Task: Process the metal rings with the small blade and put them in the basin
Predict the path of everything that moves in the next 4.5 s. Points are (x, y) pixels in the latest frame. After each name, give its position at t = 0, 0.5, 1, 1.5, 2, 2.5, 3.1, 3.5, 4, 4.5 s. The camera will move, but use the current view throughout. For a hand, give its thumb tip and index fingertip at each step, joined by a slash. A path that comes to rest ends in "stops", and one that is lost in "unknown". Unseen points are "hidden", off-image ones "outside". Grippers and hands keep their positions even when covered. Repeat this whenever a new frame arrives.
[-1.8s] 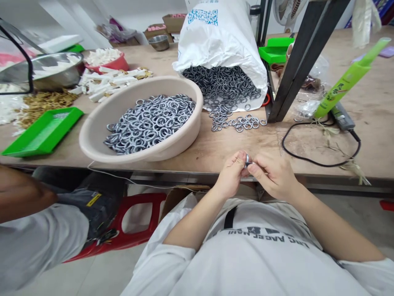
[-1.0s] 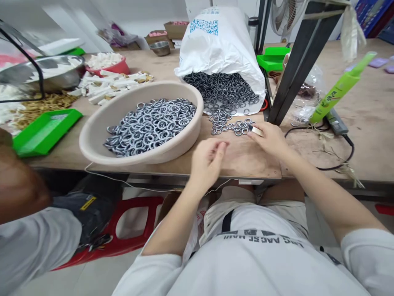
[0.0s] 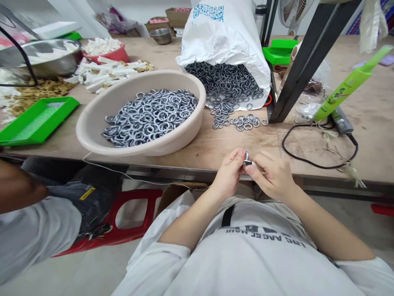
small blade with white handle: (251, 164) (265, 135) (266, 129) (253, 155) (245, 164) (247, 121) (258, 143) (257, 140) (249, 156) (264, 136)
silver metal ring: (247, 157) (244, 167) hidden hidden hidden hidden hidden hidden hidden hidden
handful of metal rings: hidden hidden hidden (244, 157) (242, 158) (237, 160) (243, 145) (243, 149) (244, 151) (238, 153)
left hand: (248, 150)/(245, 162) (240, 156)/(240, 170) (209, 134)/(212, 127) (241, 149)/(243, 165) (242, 149)/(240, 165) (236, 153)/(243, 155) (243, 139)/(243, 149) (243, 142)/(244, 156) (244, 143)/(244, 157) (241, 147)/(240, 162)
right hand: (249, 167)/(255, 173) (261, 134)/(264, 143) (259, 131)/(259, 136) (244, 158)/(246, 151) (242, 170)/(252, 175) (243, 125)/(245, 117) (245, 142)/(248, 148) (250, 145)/(247, 148) (247, 160)/(256, 167) (264, 136)/(266, 149)

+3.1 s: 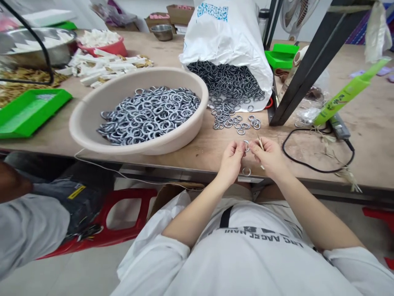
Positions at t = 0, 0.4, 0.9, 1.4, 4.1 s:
small blade with white handle: (261, 146) (261, 143) (252, 159) (267, 139) (276, 144)
handful of metal rings: (246, 147) (246, 152) (247, 154) (241, 155) (225, 143)
left hand: (246, 141)/(245, 151) (247, 144)/(246, 159) (247, 146)/(246, 159) (245, 149)/(242, 164) (233, 131)/(232, 136)
right hand: (248, 145)/(250, 150) (253, 148)/(250, 150) (249, 163)/(258, 170) (267, 139)/(268, 152) unknown

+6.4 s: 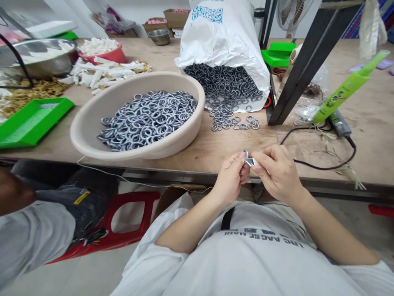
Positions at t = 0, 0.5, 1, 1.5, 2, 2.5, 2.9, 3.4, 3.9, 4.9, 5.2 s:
small blade with white handle: (254, 163) (258, 129) (238, 124) (253, 145) (243, 159) (243, 124) (255, 144) (250, 160) (245, 165) (254, 141) (260, 140)
handful of metal rings: (246, 156) (240, 161) (215, 155) (235, 151) (237, 154) (230, 155) (245, 159) (239, 157) (242, 159) (229, 153) (249, 157)
left hand: (248, 152)/(244, 166) (242, 155)/(242, 168) (217, 142)/(222, 145) (233, 143)/(235, 157) (238, 147)/(238, 162) (232, 146)/(235, 147) (246, 145)/(249, 158) (238, 145)/(239, 163) (241, 146)/(241, 164) (240, 147)/(242, 153) (250, 151)/(251, 161)
right hand: (254, 166)/(250, 157) (256, 132)/(254, 130) (235, 126)/(238, 125) (239, 148)/(245, 149) (242, 158)/(252, 166) (243, 127)/(245, 126) (246, 145)/(246, 150) (251, 155)/(254, 167) (246, 163)/(253, 171) (244, 142)/(249, 150) (251, 140)/(252, 146)

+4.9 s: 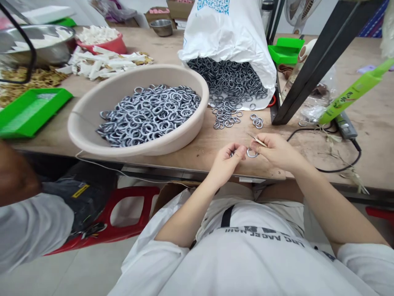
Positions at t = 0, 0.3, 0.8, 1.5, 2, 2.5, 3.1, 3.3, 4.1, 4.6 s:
small blade with white handle: (259, 141) (267, 141) (259, 159) (258, 144) (260, 145) (259, 147) (266, 141) (268, 138) (259, 158) (262, 141)
handful of metal rings: (233, 153) (254, 158) (252, 158) hidden hidden hidden hidden hidden hidden hidden
small pile of metal rings: (226, 114) (226, 114) (226, 114) (226, 114) (230, 110) (247, 124) (242, 130) stops
handful of metal rings: hidden hidden hidden hidden hidden hidden hidden (245, 130) (249, 158) (253, 173)
left hand: (244, 147)/(246, 153) (255, 151)/(255, 162) (257, 154)/(253, 168) (177, 109)/(172, 98) (242, 118)/(236, 120) (244, 125)/(246, 117) (247, 139)/(246, 134) (252, 138)/(248, 135) (249, 149)/(249, 168) (251, 163)/(251, 181)
right hand: (248, 142)/(253, 150) (257, 141)/(257, 147) (259, 158)/(270, 169) (259, 146)/(267, 157) (260, 148)/(266, 158) (260, 149)/(261, 155) (268, 143)/(264, 148) (268, 141)/(264, 144) (260, 159)/(261, 168) (260, 144)/(262, 153)

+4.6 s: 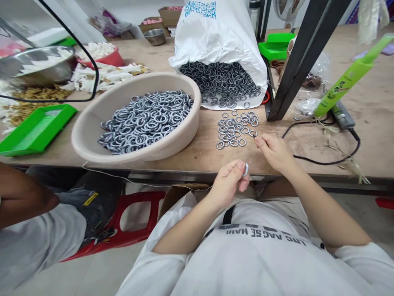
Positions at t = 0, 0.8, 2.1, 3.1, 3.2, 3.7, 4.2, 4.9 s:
small blade with white handle: (255, 137) (248, 155) (222, 145) (246, 156) (243, 165) (244, 168) (255, 134) (250, 158)
handful of metal rings: (246, 169) (240, 153) (207, 172) (235, 164) (236, 163) (239, 164) (230, 166) (242, 159)
left hand: (243, 160)/(245, 178) (238, 149)/(241, 165) (207, 160)/(215, 157) (233, 152)/(237, 170) (234, 151)/(237, 169) (238, 153)/(239, 170) (230, 152)/(236, 155) (239, 153)/(243, 163)
right hand: (253, 140)/(257, 150) (239, 156)/(240, 153) (222, 149)/(223, 144) (241, 160)/(245, 164) (242, 169)/(251, 176) (241, 173)/(250, 180) (251, 136)/(254, 131) (241, 160)/(240, 151)

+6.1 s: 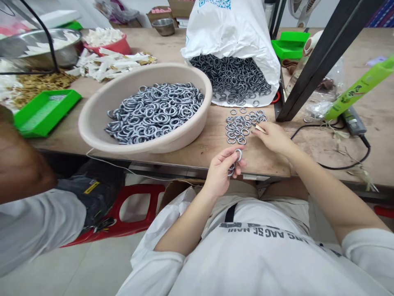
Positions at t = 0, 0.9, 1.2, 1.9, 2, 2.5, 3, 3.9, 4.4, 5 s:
small blade with white handle: (259, 128) (254, 166) (257, 149) (262, 157) (265, 163) (254, 168) (255, 146) (265, 167) (273, 166) (255, 167)
handful of metal rings: (235, 161) (250, 164) (255, 176) (250, 162) (252, 163) (247, 167) (247, 175) (253, 166) (253, 165) (247, 165)
left hand: (239, 152)/(244, 148) (246, 153)/(247, 169) (251, 161)/(250, 180) (248, 151)/(251, 158) (253, 153)/(253, 163) (247, 154)/(246, 168) (247, 160)/(244, 177) (254, 156)/(254, 169) (254, 157)/(255, 167) (249, 154)/(248, 168)
right hand: (251, 131)/(258, 137) (255, 171)/(257, 180) (257, 152)/(263, 164) (253, 160)/(256, 163) (253, 165)/(255, 160) (254, 171)/(252, 176) (256, 146)/(257, 155) (254, 166)/(254, 165) (254, 167)/(260, 157) (254, 172)/(258, 179)

